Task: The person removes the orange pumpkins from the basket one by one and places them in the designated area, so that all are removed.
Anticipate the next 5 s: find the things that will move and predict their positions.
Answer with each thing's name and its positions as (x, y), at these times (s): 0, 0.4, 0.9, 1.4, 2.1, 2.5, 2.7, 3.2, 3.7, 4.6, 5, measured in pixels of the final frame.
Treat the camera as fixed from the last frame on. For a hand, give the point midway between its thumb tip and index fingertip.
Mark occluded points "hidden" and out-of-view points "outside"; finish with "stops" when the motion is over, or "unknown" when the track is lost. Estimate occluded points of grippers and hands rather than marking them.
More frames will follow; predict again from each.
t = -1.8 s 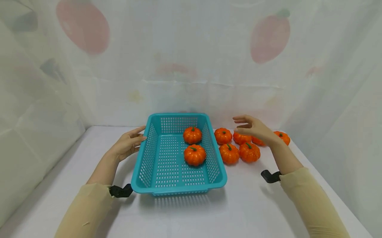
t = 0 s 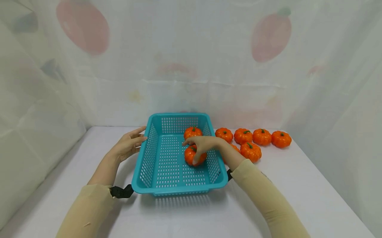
small orange pumpkin: (195, 155) (190, 158) (186, 156) (184, 150) (186, 138) (196, 129) (202, 126) (219, 123) (240, 120) (266, 129) (272, 135)
right hand: (183, 154) (184, 158) (180, 155) (177, 148) (180, 136) (191, 128) (198, 124) (216, 120) (238, 118) (265, 126) (271, 132)

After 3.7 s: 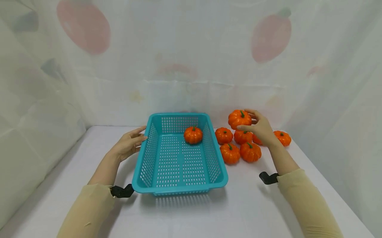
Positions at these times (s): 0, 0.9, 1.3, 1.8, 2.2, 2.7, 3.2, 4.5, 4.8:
small orange pumpkin: (240, 120) (266, 129) (272, 135) (273, 144) (272, 149) (271, 151) stops
right hand: (238, 117) (265, 126) (271, 132) (271, 142) (271, 147) (269, 150) (269, 150) (271, 146) (269, 138)

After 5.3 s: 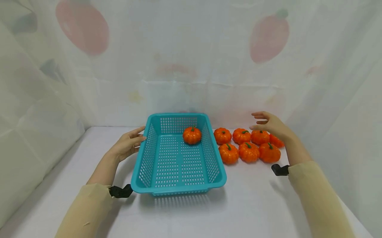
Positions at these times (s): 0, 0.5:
right hand: (248, 120) (218, 104)

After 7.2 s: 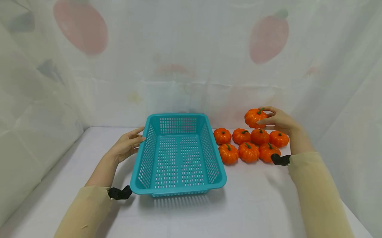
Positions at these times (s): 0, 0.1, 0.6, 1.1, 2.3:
small orange pumpkin: hidden (260, 120) (273, 131) (283, 139) (293, 154)

